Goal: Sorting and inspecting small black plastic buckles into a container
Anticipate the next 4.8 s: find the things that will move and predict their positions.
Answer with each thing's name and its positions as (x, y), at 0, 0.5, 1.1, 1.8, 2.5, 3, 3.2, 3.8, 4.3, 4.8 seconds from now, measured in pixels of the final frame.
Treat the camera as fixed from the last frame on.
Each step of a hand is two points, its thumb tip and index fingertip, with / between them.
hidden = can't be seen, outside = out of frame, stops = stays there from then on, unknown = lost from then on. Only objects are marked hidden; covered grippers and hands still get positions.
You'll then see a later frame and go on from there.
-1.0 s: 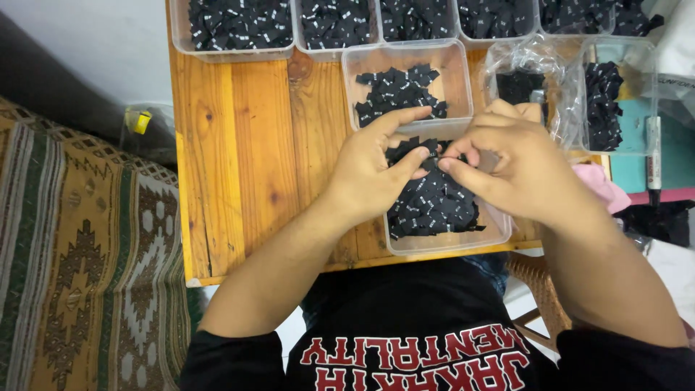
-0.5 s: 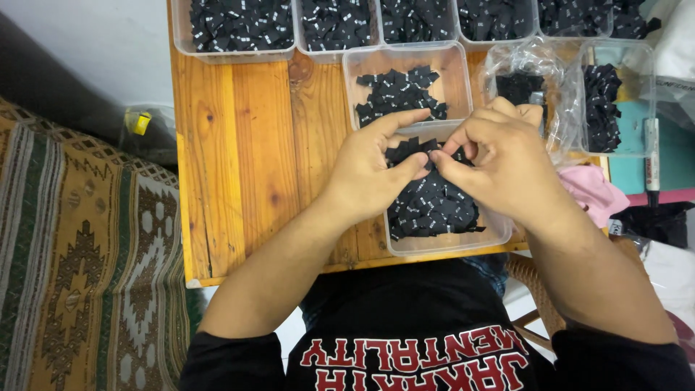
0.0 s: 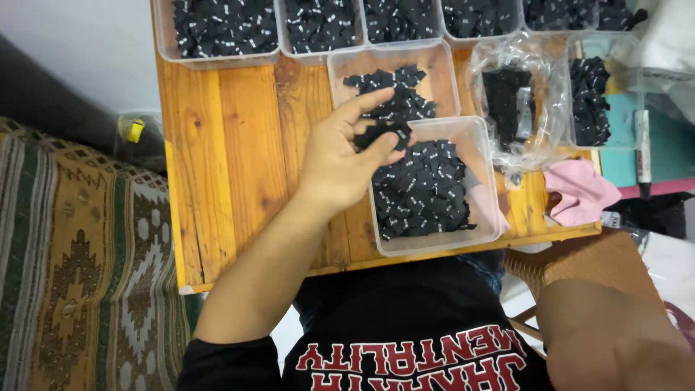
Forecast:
bunch of small black pieces with white print: (383, 134) (372, 114) (372, 115) (372, 119) (396, 100) (400, 73) (405, 76) hidden hidden hidden
left hand: (394, 138)/(393, 94) (384, 113)/(375, 70) (383, 114)/(373, 71) (385, 117)/(375, 75) (411, 101)/(407, 56) (408, 68)/(413, 30) (408, 76)/(416, 44) (436, 94)/(454, 70) (445, 149)/(458, 143) (434, 157)/(450, 155)
right hand: (582, 307)/(605, 325) (556, 271)/(561, 279) (535, 255)/(541, 260) (444, 283)/(510, 302) (453, 142)/(453, 125) (458, 198)/(456, 189) (459, 193)/(450, 192) (513, 204)/(503, 168) (512, 189)/(518, 181) (445, 202)/(449, 202)

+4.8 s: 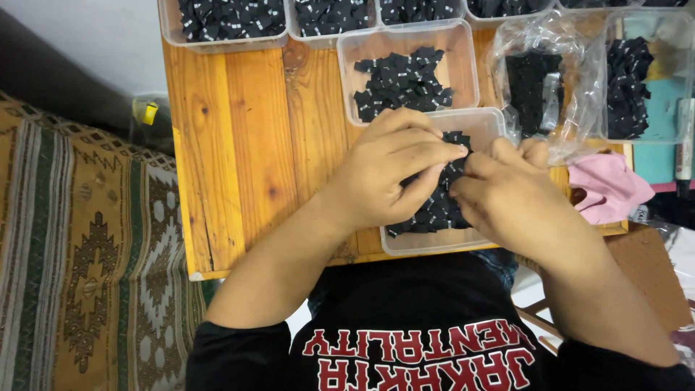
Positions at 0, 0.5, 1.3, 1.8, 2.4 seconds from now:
left hand: (444, 154)/(461, 152) (440, 154)/(460, 149) (421, 211)/(451, 175) (413, 127)/(432, 118) (417, 128)/(428, 126)
right hand: (456, 197)/(460, 197) (450, 191)/(470, 202) (463, 175)/(452, 155) (426, 169)/(424, 161) (452, 193)/(458, 184)

